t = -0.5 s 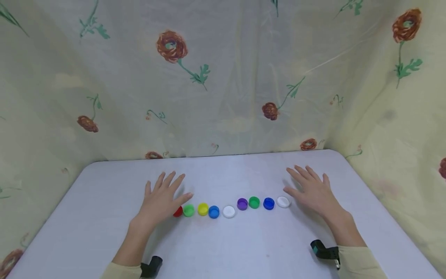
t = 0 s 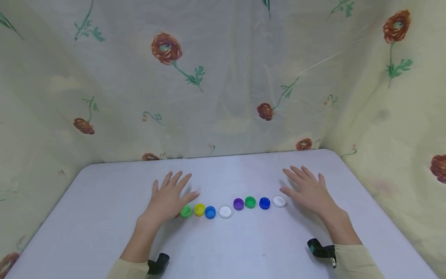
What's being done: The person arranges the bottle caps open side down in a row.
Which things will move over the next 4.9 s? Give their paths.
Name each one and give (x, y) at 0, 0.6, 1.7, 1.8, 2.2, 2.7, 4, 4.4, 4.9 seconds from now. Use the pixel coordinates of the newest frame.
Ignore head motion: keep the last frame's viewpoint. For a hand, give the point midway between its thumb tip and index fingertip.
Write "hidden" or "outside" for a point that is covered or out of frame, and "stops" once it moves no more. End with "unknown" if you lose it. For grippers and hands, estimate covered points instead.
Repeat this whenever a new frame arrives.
right hand: (283, 176) (286, 180) (287, 188) (287, 188) (287, 191) (286, 194) stops

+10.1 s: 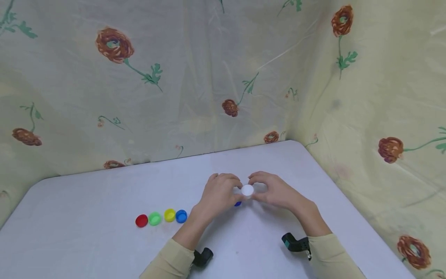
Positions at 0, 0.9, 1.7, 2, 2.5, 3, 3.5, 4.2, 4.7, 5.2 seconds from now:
dark blue bottle cap: (238, 203) (238, 203) (238, 203) (238, 203) (238, 203) (238, 203) (238, 203) (230, 199) (232, 197) (231, 194)
left hand: (247, 190) (249, 189) (249, 193) (249, 193) (245, 191) (241, 193) (238, 193) (236, 195) (237, 192) (239, 189)
right hand: (252, 188) (255, 190) (255, 192) (254, 192) (250, 190) (245, 191) (242, 194) (239, 196) (240, 194) (241, 190)

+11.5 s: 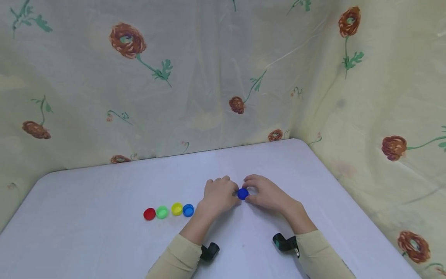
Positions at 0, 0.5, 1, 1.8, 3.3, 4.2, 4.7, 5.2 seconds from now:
dark green bottle cap: (230, 197) (230, 197) (230, 197) (225, 196) (225, 191) (223, 187) stops
left hand: (243, 191) (240, 192) (236, 191) (228, 195) (230, 189) (231, 185) stops
right hand: (248, 190) (247, 190) (244, 190) (235, 190) (233, 189) stops

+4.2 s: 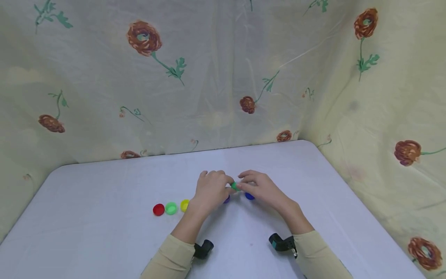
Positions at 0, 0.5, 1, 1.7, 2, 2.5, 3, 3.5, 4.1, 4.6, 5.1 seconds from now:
dark green bottle cap: (235, 186) (235, 184) (236, 185) (237, 186) (236, 186) (237, 187) (236, 186) (237, 188) (239, 190) (240, 193) (239, 194)
right hand: (241, 183) (241, 184) (243, 185) (244, 185) (243, 183) (243, 188) (243, 183) (244, 186) (245, 188) stops

